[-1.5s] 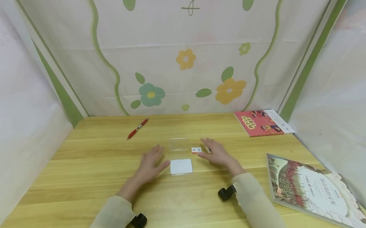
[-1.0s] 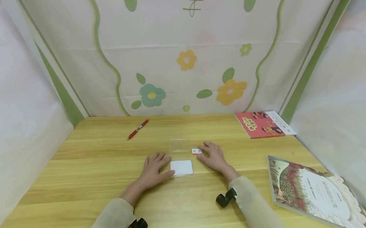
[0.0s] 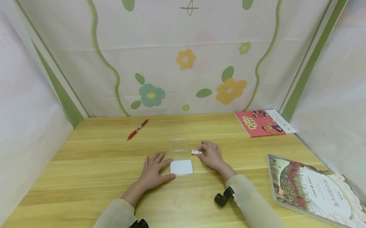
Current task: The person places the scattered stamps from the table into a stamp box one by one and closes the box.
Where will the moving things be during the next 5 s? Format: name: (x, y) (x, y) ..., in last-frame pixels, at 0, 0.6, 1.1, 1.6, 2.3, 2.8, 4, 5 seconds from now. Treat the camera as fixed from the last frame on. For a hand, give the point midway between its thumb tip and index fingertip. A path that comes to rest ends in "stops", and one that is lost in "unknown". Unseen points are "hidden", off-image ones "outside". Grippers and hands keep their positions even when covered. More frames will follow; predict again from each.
white rectangular stamp with red stripe: (197, 153) (197, 153) (197, 152) (197, 151) (198, 150) (191, 148) (177, 168) (177, 168)
right hand: (198, 154) (198, 154) (196, 153) (198, 153) (198, 149) (191, 147) (177, 167) (177, 166)

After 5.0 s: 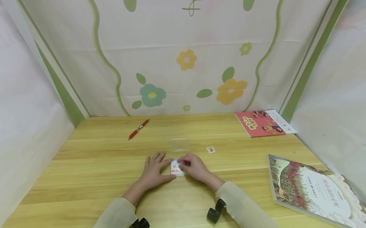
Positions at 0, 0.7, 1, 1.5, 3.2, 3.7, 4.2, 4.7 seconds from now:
small square stamp with brown picture: (211, 150) (211, 150) (211, 150) (211, 150) (211, 149) (203, 150) (189, 162) (188, 165)
right hand: (178, 166) (201, 146) (210, 144) (212, 148) (211, 148) (202, 149) (189, 160) (188, 164)

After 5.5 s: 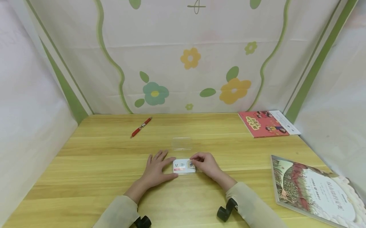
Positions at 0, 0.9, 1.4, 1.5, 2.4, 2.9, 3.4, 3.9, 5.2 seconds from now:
clear plastic box lid: (182, 144) (182, 144) (182, 144) (182, 144) (182, 144) (182, 144) (181, 144) (182, 149) (184, 166)
right hand: (191, 163) (191, 164) (191, 164) (191, 164) (192, 141) (189, 143) (188, 144) (189, 149) (191, 167)

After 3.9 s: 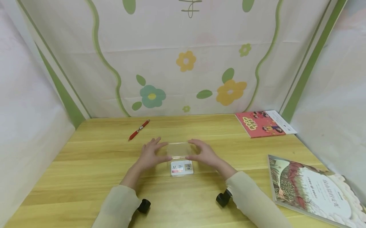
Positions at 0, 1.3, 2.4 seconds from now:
clear plastic box lid: (179, 151) (182, 167) (181, 168)
left hand: (169, 152) (173, 170) (173, 170)
right hand: (186, 150) (189, 168) (189, 169)

